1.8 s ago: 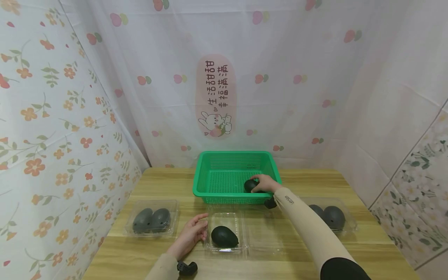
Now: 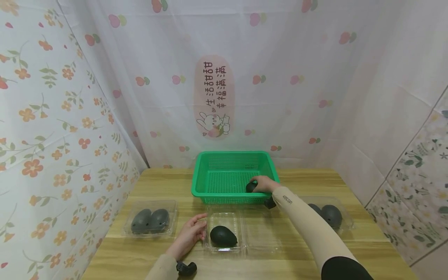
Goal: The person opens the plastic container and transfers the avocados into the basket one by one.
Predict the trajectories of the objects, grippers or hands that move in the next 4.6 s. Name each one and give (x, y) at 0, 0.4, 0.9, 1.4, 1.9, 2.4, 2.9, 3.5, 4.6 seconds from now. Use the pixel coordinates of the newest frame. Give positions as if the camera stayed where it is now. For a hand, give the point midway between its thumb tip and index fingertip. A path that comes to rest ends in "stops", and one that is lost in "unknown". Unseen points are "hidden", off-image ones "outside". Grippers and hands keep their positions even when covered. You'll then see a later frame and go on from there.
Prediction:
right hand: (253, 188) (252, 187) (251, 183) (236, 195) (219, 226) (215, 233) (215, 238) (217, 235) (219, 228)

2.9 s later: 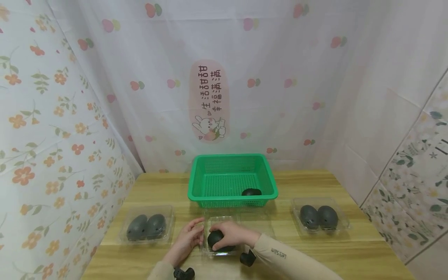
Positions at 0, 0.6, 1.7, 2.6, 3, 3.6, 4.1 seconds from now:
dark green avocado: (221, 241) (221, 239) (223, 231) (223, 226) (225, 222) (228, 218) (231, 213)
right hand: (213, 241) (214, 239) (216, 231) (216, 225) (218, 222) (221, 218) (224, 213)

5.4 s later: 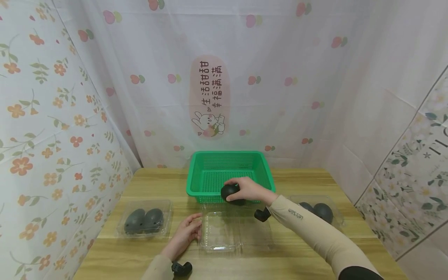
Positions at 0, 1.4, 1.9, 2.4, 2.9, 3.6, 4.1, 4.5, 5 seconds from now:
dark green avocado: (232, 194) (231, 183) (231, 178) (230, 177) (231, 179) (231, 182) (232, 184) stops
right hand: (226, 192) (226, 179) (226, 174) (226, 172) (228, 174) (227, 178) (229, 182) stops

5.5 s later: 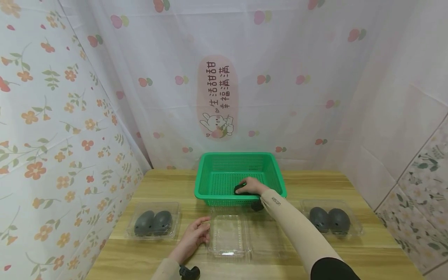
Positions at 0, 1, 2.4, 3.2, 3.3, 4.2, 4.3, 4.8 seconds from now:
clear plastic clamshell container: (246, 236) (246, 236) (246, 236) (248, 238) (248, 238) (248, 232) (248, 231) (242, 219)
left hand: (212, 223) (212, 223) (213, 223) (214, 229) (214, 229) (212, 221) (210, 219) (204, 209)
right hand: (240, 189) (251, 183) (336, 214) (339, 216) stops

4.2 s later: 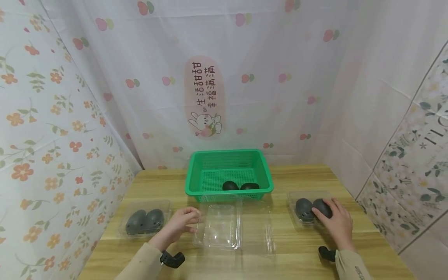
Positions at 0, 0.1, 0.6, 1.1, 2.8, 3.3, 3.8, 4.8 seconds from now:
clear plastic clamshell container: (237, 225) (237, 223) (230, 212) (216, 191) (139, 173) (151, 175) (160, 178) (164, 178)
left hand: (202, 215) (200, 214) (193, 204) (178, 190) (121, 177) (121, 176) (134, 170) (140, 176)

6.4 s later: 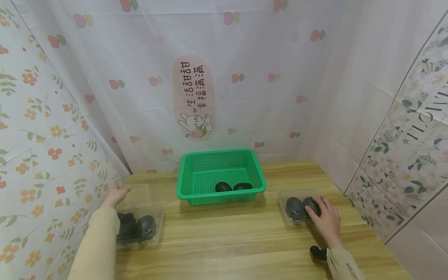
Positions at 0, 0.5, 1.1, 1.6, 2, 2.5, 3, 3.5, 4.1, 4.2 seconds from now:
clear plastic container with two avocados: (304, 207) (301, 209) (290, 212) (275, 215) (265, 217) (257, 219) (244, 223) (234, 225) (228, 226) (227, 226)
left hand: (124, 186) (125, 176) (176, 174) (200, 198) (212, 215) (223, 224) (222, 223) (213, 223) (206, 224) (205, 224)
right hand: (313, 203) (310, 205) (298, 208) (284, 212) (274, 213) (266, 218) (255, 223) (246, 227) (241, 230) (240, 231)

